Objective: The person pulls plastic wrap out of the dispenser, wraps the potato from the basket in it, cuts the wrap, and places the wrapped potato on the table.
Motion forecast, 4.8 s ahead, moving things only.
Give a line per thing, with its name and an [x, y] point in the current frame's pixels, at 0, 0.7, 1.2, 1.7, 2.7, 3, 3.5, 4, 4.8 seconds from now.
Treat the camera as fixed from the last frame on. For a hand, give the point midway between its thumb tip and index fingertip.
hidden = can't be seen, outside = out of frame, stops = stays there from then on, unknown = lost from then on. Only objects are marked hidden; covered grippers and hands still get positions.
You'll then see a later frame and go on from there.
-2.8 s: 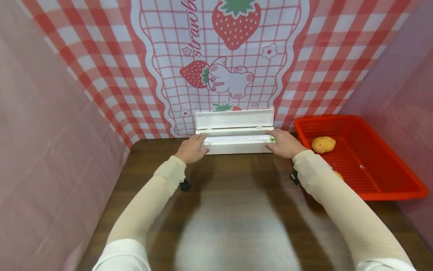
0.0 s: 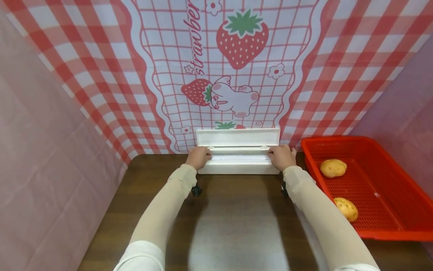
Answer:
clear plastic wrap: [239, 157] [239, 157] [240, 156] [240, 155] [240, 153] [240, 152] [240, 151] stops
left hand: [217, 156] [214, 154] [214, 153] [214, 151] [213, 146] [213, 143] [212, 140] [211, 137] [210, 132]
right hand: [272, 154] [273, 152] [275, 151] [277, 149] [279, 144] [280, 143] [282, 139] [283, 136] [286, 130]

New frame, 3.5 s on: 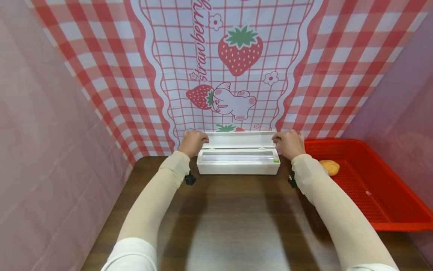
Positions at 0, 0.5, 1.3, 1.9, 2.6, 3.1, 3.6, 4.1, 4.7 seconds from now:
clear plastic wrap: [239, 151] [239, 150] [239, 147] [240, 145] [239, 146] [238, 146] [238, 146] [238, 154] [238, 164]
left hand: [213, 140] [212, 138] [212, 133] [210, 130] [208, 133] [206, 132] [204, 134] [203, 143] [200, 163]
right hand: [277, 140] [278, 137] [281, 131] [283, 128] [284, 129] [284, 130] [284, 131] [287, 146] [287, 172]

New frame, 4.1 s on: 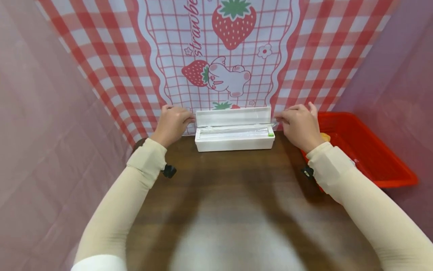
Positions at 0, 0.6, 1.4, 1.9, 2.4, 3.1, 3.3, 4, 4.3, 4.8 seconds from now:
clear plastic wrap: [235, 128] [234, 137] [235, 144] [238, 151] [238, 161] [238, 166] [237, 167] [238, 170] stops
left hand: [200, 120] [198, 138] [199, 150] [200, 158] [202, 174] [205, 188] [207, 195] [210, 203] [214, 208] [215, 211]
right hand: [281, 118] [281, 143] [284, 149] [289, 160] [288, 177] [284, 194] [283, 198] [276, 202] [276, 205] [278, 210]

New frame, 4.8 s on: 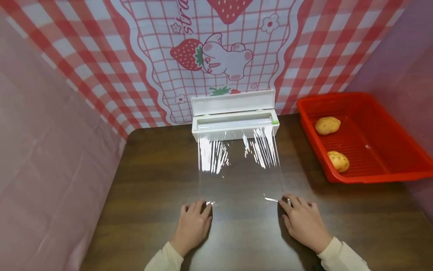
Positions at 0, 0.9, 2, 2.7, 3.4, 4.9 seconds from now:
left hand: [216, 209] [213, 209] [208, 203] [210, 189] [210, 190] [204, 193]
right hand: [284, 207] [285, 207] [289, 201] [309, 176] [340, 155] [340, 162]

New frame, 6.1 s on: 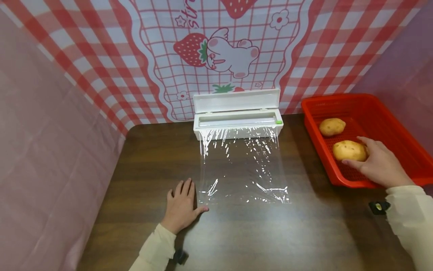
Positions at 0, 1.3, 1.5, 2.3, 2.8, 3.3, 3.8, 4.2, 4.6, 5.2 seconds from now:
yellow potato with dark spots: [349, 151] [345, 147] [341, 148] [332, 148] [327, 149] [319, 151] [311, 153] [300, 159] [294, 162] [283, 166]
right hand: [351, 149] [348, 145] [344, 146] [334, 147] [330, 148] [322, 150] [314, 154] [302, 158] [296, 161] [286, 165]

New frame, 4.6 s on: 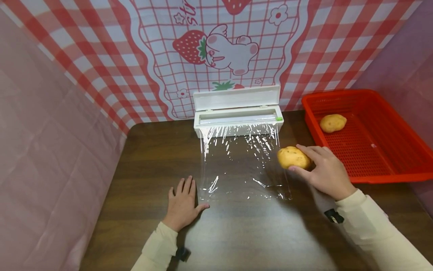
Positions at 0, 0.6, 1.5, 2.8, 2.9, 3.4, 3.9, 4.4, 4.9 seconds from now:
yellow potato with dark spots: [294, 158] [283, 163] [265, 173] [241, 180] stops
right hand: [296, 157] [286, 162] [269, 172] [245, 180] [245, 180] [245, 182] [246, 181] [247, 186] [245, 181]

